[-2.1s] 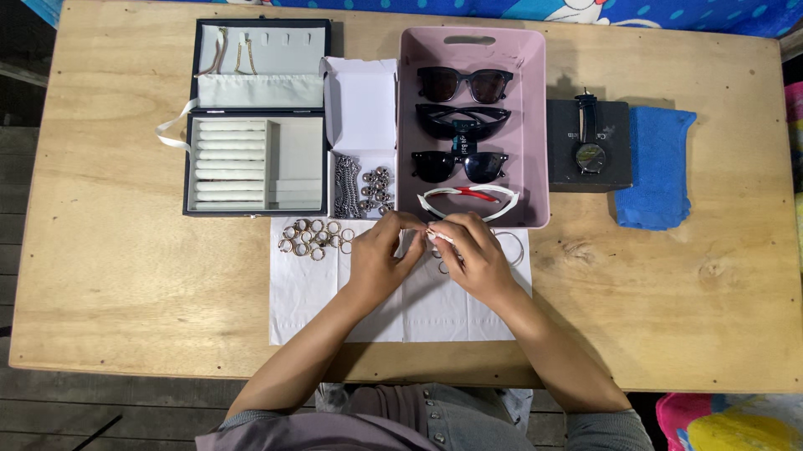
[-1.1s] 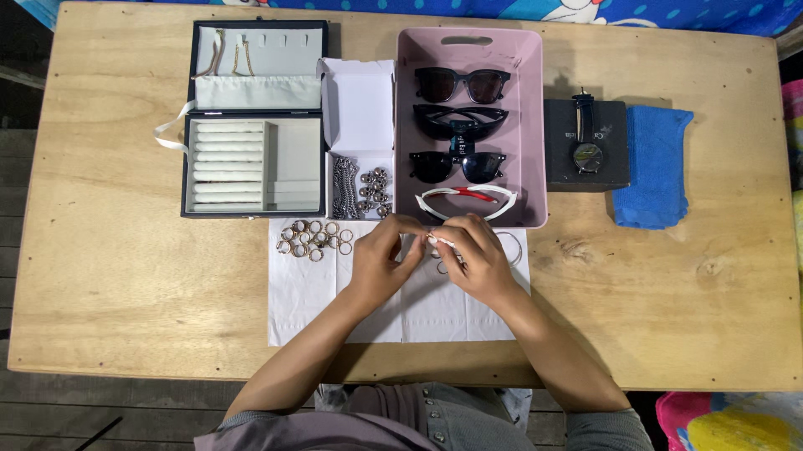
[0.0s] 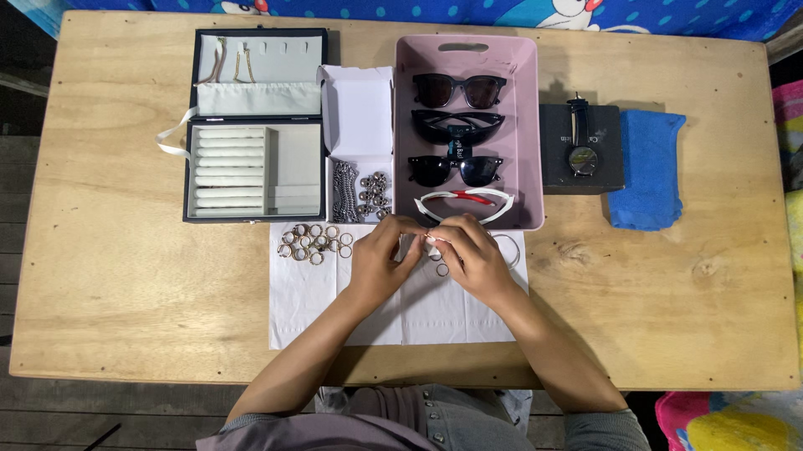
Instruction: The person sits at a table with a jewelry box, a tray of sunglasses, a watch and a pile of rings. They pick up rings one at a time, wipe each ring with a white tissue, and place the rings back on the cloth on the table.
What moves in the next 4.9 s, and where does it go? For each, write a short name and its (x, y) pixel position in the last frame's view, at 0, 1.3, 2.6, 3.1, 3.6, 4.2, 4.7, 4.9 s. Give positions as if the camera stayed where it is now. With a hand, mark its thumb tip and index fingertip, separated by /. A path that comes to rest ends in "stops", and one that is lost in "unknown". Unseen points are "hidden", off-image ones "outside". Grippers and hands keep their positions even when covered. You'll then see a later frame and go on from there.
white tissue: (433, 246) (436, 240) (438, 232) (440, 231) (442, 229) (442, 232) (437, 231) (441, 237)
right hand: (434, 242)/(435, 232) (441, 239)/(437, 229) (442, 234)/(437, 218) (438, 235)/(437, 218) (442, 230)/(438, 213) (440, 227)/(438, 216) (438, 227)/(435, 215) (440, 227)/(440, 224)

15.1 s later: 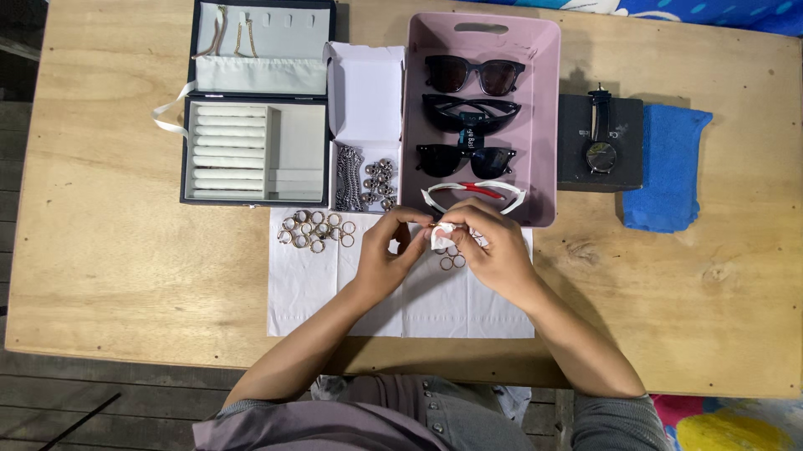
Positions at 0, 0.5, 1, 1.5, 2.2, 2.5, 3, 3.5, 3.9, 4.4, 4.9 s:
white tissue: (443, 236) (443, 234) (383, 269) (362, 275) (381, 283) (446, 270) (468, 269) (464, 274) (461, 272) (456, 275) (466, 264)
thin gold ring: (433, 225) (432, 224) (343, 246) (330, 246) stops
left hand: (428, 234)/(424, 221) (427, 232)/(427, 219) (340, 249)/(334, 243) (333, 254)/(321, 251) (350, 258)/(342, 249) (401, 265)/(400, 244) (436, 265)/(427, 249) (433, 264)/(424, 247) (432, 265)/(426, 252) (435, 267)/(431, 258) (439, 266)/(435, 257)
right hand: (446, 232)/(445, 224) (441, 231)/(440, 219) (376, 273)/(367, 247) (353, 273)/(351, 249) (381, 284)/(377, 267) (443, 272)/(446, 256) (469, 272)/(469, 256) (465, 280)/(462, 264) (461, 280)/(458, 254) (457, 284)/(448, 232) (473, 266)/(469, 247)

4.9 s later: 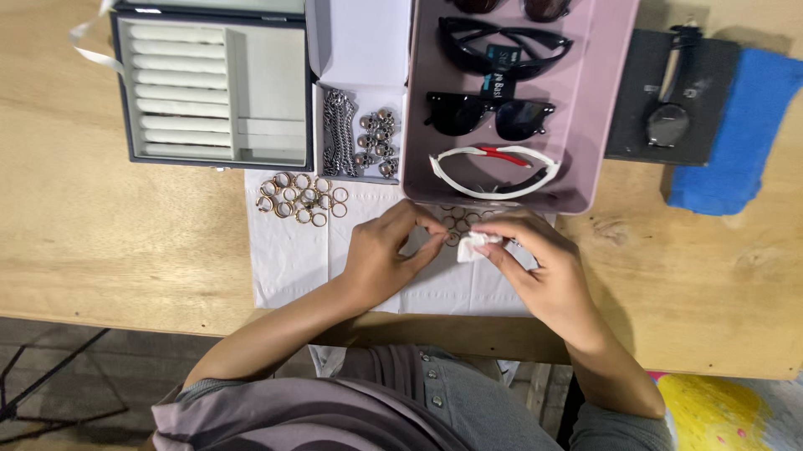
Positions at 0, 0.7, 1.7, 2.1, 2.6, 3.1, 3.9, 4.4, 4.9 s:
white tissue: (474, 246) (469, 220) (457, 209) (465, 205) (474, 204) (463, 213) (467, 208) (466, 217) (467, 220)
thin gold ring: (450, 237) (459, 207) (446, 194) (460, 195) (467, 196) (456, 201) (456, 199) (460, 206) (461, 209)
left hand: (442, 240)/(438, 230) (453, 208)/(447, 201) (438, 202)/(433, 195) (450, 200)/(448, 193) (459, 202)/(460, 192) (447, 208)/(444, 197) (446, 208)/(442, 198) (451, 212)/(445, 202) (452, 217)/(448, 205)
right hand: (482, 248)/(480, 227) (466, 227)/(472, 199) (461, 207)/(461, 194) (474, 200)/(473, 189) (480, 203)/(479, 193) (471, 210)/(468, 200) (470, 211)/(470, 195) (470, 210)/(471, 201) (472, 211)/(470, 203)

